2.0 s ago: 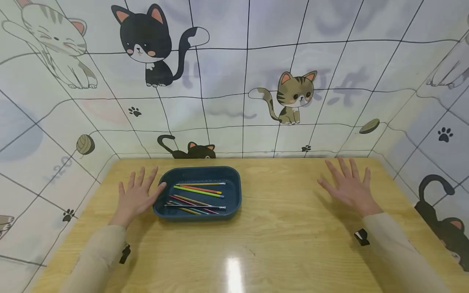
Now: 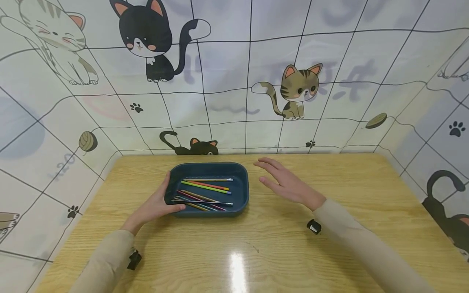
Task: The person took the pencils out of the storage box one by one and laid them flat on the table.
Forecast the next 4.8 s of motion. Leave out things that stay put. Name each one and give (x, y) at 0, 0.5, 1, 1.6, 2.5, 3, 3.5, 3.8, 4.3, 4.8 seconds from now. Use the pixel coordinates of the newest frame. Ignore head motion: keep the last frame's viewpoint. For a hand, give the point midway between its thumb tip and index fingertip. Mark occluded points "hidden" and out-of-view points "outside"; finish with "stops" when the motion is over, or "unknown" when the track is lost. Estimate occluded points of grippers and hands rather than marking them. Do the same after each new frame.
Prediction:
dark blue striped pencil: (203, 203) (203, 203) (203, 203) (203, 203) (205, 199) (206, 184) (226, 179) (245, 179) (277, 179) (285, 178)
right hand: (260, 171) (234, 179) (221, 182) (208, 195) (208, 196) (211, 188) (237, 183) (256, 182) (284, 181) (292, 179)

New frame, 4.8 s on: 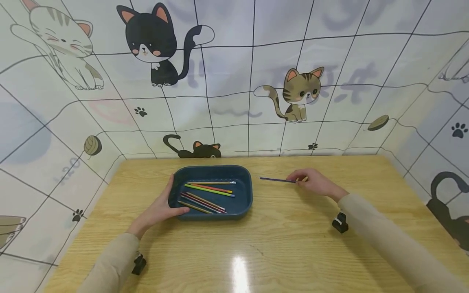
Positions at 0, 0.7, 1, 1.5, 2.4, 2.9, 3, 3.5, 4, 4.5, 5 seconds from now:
right hand: (295, 181) (293, 182) (293, 182) (291, 176) (249, 183) (229, 186) (225, 188) (209, 196) (202, 200) (205, 202) (205, 203)

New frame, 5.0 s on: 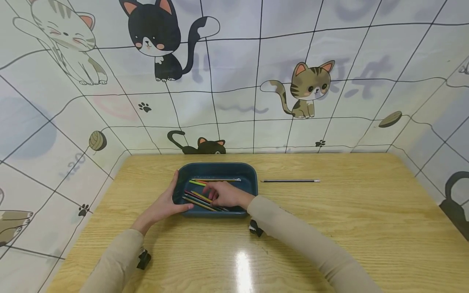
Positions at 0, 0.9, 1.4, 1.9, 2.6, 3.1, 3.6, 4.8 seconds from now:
short yellow pencil: (209, 199) (213, 188) (238, 178) (271, 181) (290, 189) stops
right hand: (210, 200) (213, 187) (241, 179) (274, 181) (292, 189) stops

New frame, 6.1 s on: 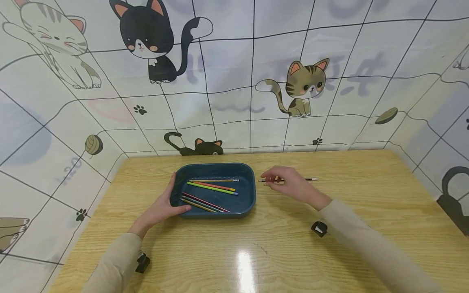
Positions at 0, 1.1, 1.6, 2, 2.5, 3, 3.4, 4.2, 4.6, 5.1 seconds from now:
red striped pencil: (207, 203) (207, 203) (207, 203) (207, 203) (207, 203) (207, 202) (208, 203) (208, 202) (207, 197) (209, 190)
right hand: (267, 181) (238, 188) (222, 195) (214, 198) (209, 199) (209, 201) (209, 203) (207, 202) (205, 197) (208, 190)

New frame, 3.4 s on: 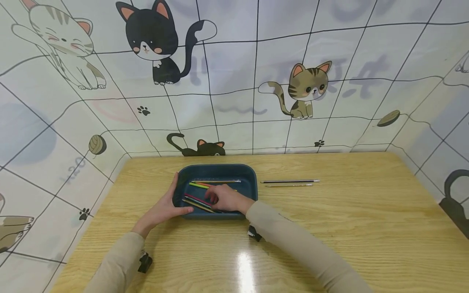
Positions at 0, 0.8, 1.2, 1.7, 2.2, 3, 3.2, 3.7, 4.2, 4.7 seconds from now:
red striped pencil: (210, 203) (210, 203) (209, 198) (211, 191) (227, 186) (267, 193) (275, 196) (292, 197) stops
right hand: (211, 204) (209, 202) (207, 198) (210, 191) (228, 186) (267, 195) (276, 198) (294, 199) (297, 197) (294, 195)

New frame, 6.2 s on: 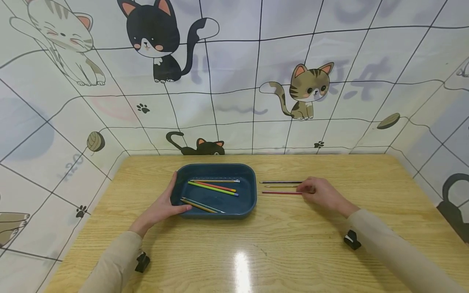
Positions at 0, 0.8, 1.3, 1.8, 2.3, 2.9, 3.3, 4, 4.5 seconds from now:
right hand: (303, 194) (300, 189) (272, 190) (247, 190) (226, 199) (210, 205) (210, 208) (212, 209) (211, 204)

